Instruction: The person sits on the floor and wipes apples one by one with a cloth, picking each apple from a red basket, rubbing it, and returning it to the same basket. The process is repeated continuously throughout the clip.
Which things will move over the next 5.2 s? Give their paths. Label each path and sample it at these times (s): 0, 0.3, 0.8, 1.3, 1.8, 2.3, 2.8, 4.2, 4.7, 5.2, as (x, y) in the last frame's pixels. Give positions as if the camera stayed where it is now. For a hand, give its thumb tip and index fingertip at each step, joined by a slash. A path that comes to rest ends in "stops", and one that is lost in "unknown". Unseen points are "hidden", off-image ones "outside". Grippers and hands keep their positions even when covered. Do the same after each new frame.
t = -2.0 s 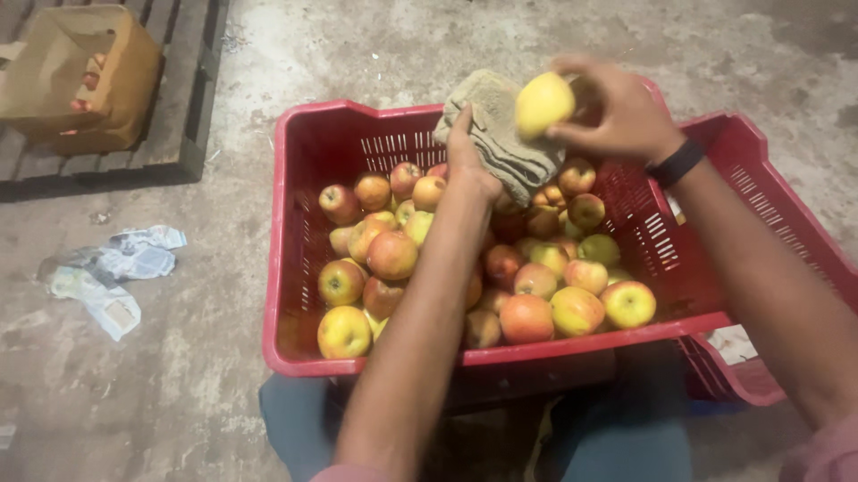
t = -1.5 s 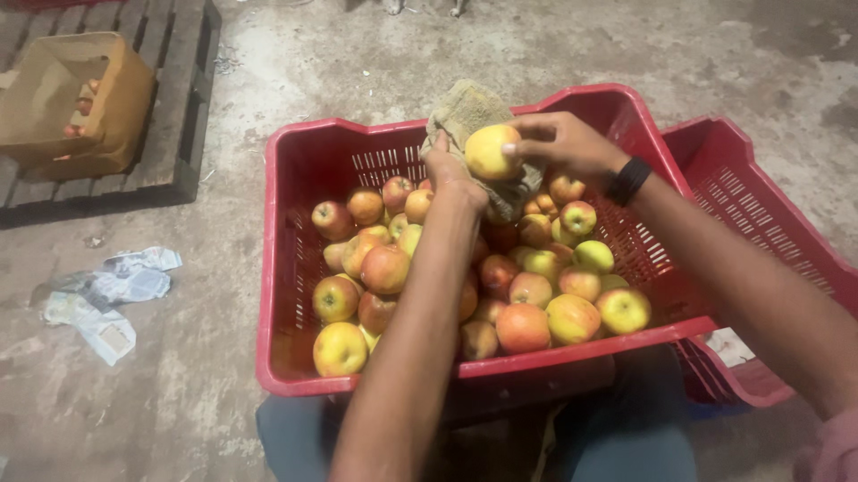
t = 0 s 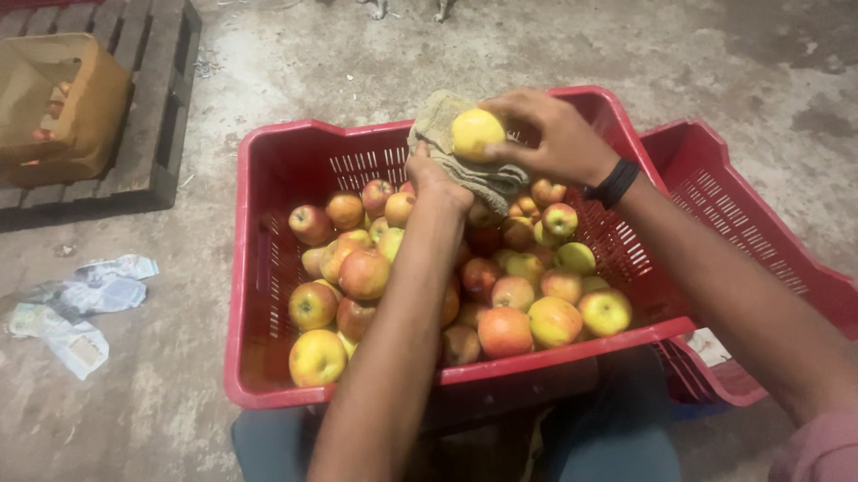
folded beige cloth: (459, 147) (458, 143) (455, 141) (457, 150) (456, 149) (463, 147) (472, 155) (482, 156) (460, 144) (472, 150)
red and yellow apple: (479, 135) (477, 156) (479, 155) (479, 143) (484, 148) (484, 131) (474, 147) (492, 132) (477, 144) (492, 149)
left hand: (422, 141)/(449, 120) (422, 143)/(449, 123) (421, 146)/(448, 123) (425, 142)/(452, 123) (424, 135)/(453, 117) (428, 135)/(457, 120) (438, 125)/(478, 116) (444, 128)/(478, 119) (432, 122)/(468, 110) (435, 139)/(467, 125)
right hand: (492, 148)/(485, 107) (491, 157)/(483, 142) (482, 164)/(474, 125) (481, 172)/(479, 111) (492, 162)/(479, 117) (493, 166)/(484, 101) (486, 171)/(479, 109) (506, 153)/(509, 108) (497, 176)/(477, 121) (507, 147)/(496, 108)

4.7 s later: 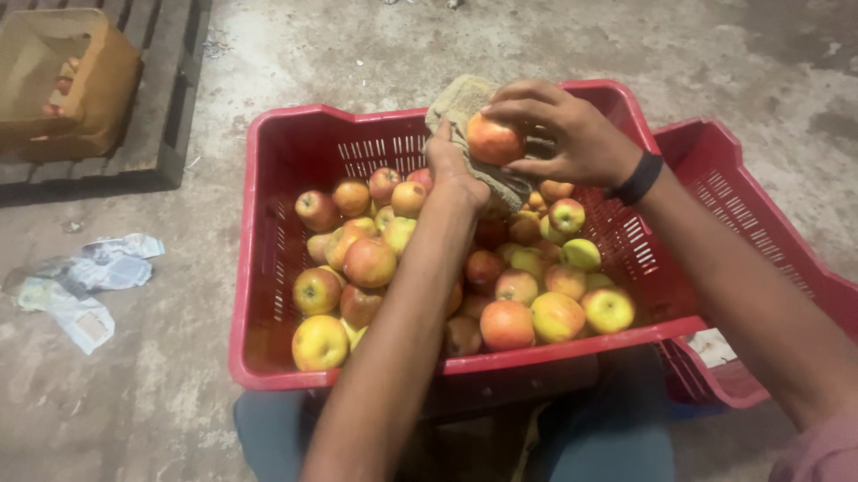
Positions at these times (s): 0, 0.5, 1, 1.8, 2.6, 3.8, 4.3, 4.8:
folded beige cloth: (475, 137) (486, 143) (501, 144) (484, 151) (487, 140) (465, 141) stops
red and yellow apple: (495, 137) (509, 143) (512, 145) (502, 148) (504, 151) (500, 139) (490, 144) (495, 136)
left hand: (448, 113)/(485, 101) (449, 130)/(483, 117) (460, 129)/(489, 122) (454, 133)/(485, 121) (449, 133)/(480, 118) (432, 130)/(459, 117) (437, 130)/(464, 115) (440, 130)/(468, 119)
right hand: (513, 170)/(495, 113) (524, 141)/(516, 101) (518, 139)/(530, 127) (515, 177)/(501, 122) (516, 152)/(502, 132) (507, 161)/(499, 107) (503, 152)/(500, 126) (500, 163)/(499, 114)

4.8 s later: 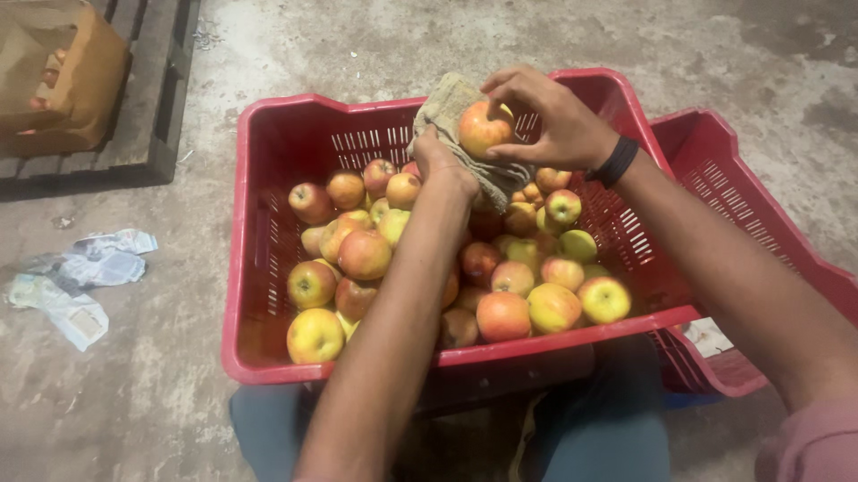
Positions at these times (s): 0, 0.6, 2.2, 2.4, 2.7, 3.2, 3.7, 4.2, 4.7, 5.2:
folded beige cloth: (461, 137) (465, 138) (468, 118) (470, 116) (467, 102) (460, 119) (472, 125) (476, 122) (470, 136) (480, 144)
blemished yellow and orange apple: (554, 175) (554, 175) (554, 175) (554, 175) (544, 170) (529, 163) (528, 103) (489, 142) (482, 124) (486, 124)
left hand: (430, 124)/(459, 112) (433, 123)/(461, 107) (415, 111)/(442, 96) (416, 109)/(442, 93) (413, 104)/(440, 88) (409, 111)/(434, 92) (423, 112)/(451, 97) (437, 119)/(472, 103) (438, 125)/(471, 109) (444, 121)/(480, 104)
right hand: (491, 156)/(488, 106) (491, 150)/(479, 84) unknown

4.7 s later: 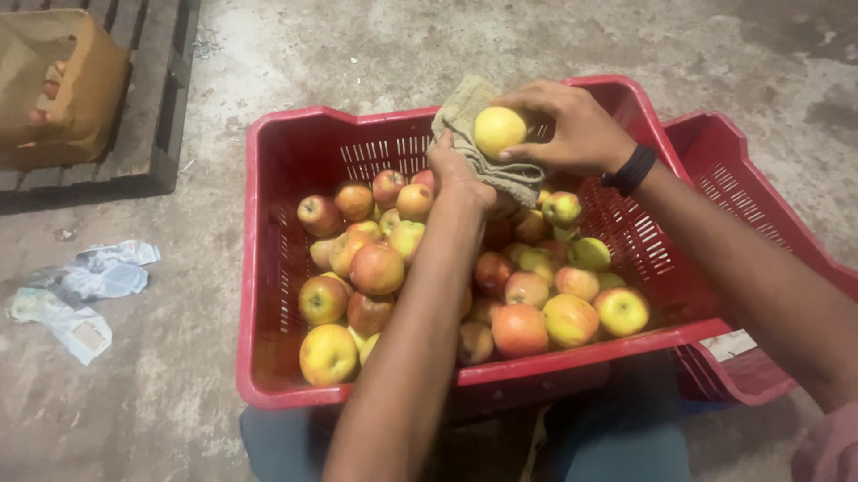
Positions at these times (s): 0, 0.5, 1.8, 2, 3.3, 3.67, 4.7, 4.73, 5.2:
folded beige cloth: (480, 142) (491, 150) (519, 164) (517, 160) (516, 164) (511, 160) (501, 148) stops
blemished yellow and orange apple: (500, 133) (505, 133) (522, 142) (530, 140) (518, 140) (518, 141) (515, 115) (515, 127) (521, 117)
left hand: (448, 131)/(481, 114) (454, 127)/(491, 110) (473, 122)/(512, 109) (473, 121)/(512, 111) (471, 125)/(510, 110) (468, 128)/(507, 114) (456, 124)/(494, 108) stops
right hand: (508, 154)/(503, 107) (518, 146)/(503, 104) (520, 140)/(516, 117) (526, 102)/(538, 119) (521, 168)/(501, 111) (525, 160)/(509, 111) (521, 146)/(514, 81) (521, 151)/(512, 84) (524, 159)/(512, 89)

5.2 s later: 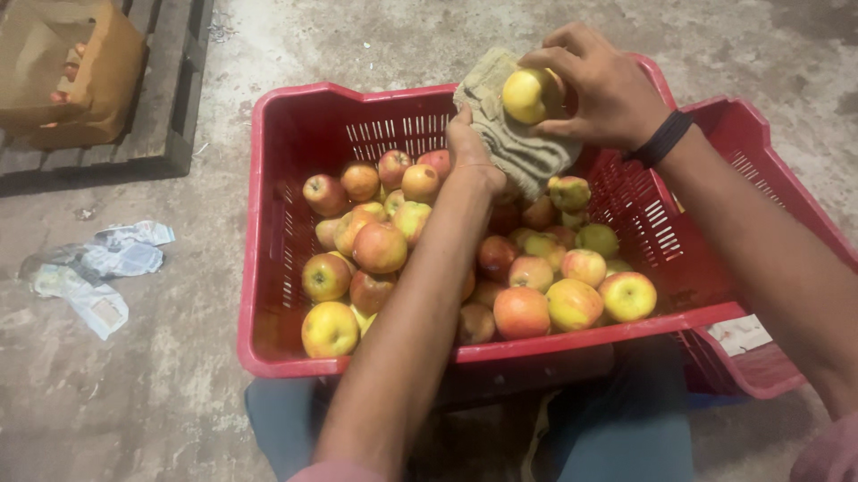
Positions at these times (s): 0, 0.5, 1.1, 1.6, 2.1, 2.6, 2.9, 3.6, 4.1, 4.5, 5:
folded beige cloth: (511, 126) (517, 122) (508, 110) (495, 118) (488, 126) (492, 128) (496, 129) (497, 123) (497, 132) (498, 132) (508, 133)
blemished yellow and orange apple: (532, 95) (524, 78) (528, 94) (510, 119) (519, 100) (509, 104) (504, 116) (508, 132) (503, 110) (502, 119) (513, 131)
left hand: (467, 101)/(510, 89) (470, 94)/(513, 83) (468, 90)/(508, 77) (462, 98)/(495, 81) (450, 101)/(481, 85) (455, 103)/(487, 89) (453, 105)/(483, 92) (456, 106)/(486, 93) (458, 108)/(489, 95) (458, 105)/(489, 94) (466, 106)/(499, 92)
right hand: (535, 139)/(525, 66) (535, 123)/(534, 54) (534, 128)/(530, 39) (517, 140)/(506, 80) (515, 136)/(509, 74) (521, 133)/(507, 81) (521, 133)/(512, 81) (517, 158)/(499, 99) (512, 146)/(500, 74) (515, 143)/(494, 84) (523, 148)/(496, 102)

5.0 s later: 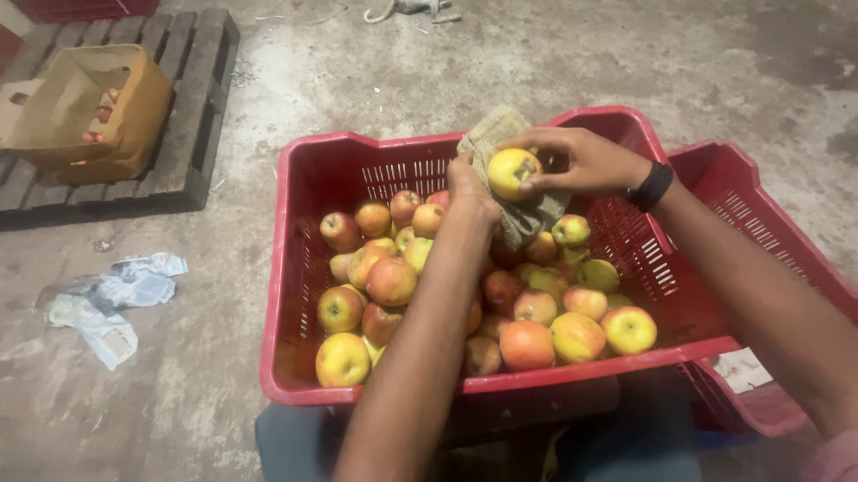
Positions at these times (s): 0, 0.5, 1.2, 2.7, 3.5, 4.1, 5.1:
blemished yellow and orange apple: (515, 174) (512, 160) (509, 162) (512, 175) (515, 148) (540, 138) hidden
right hand: (524, 190)/(499, 149) (522, 162)/(512, 131) (529, 166)/(514, 136) (534, 192)/(514, 151) (519, 181)/(510, 118) (543, 171)/(532, 115) (771, 265)/(778, 264)

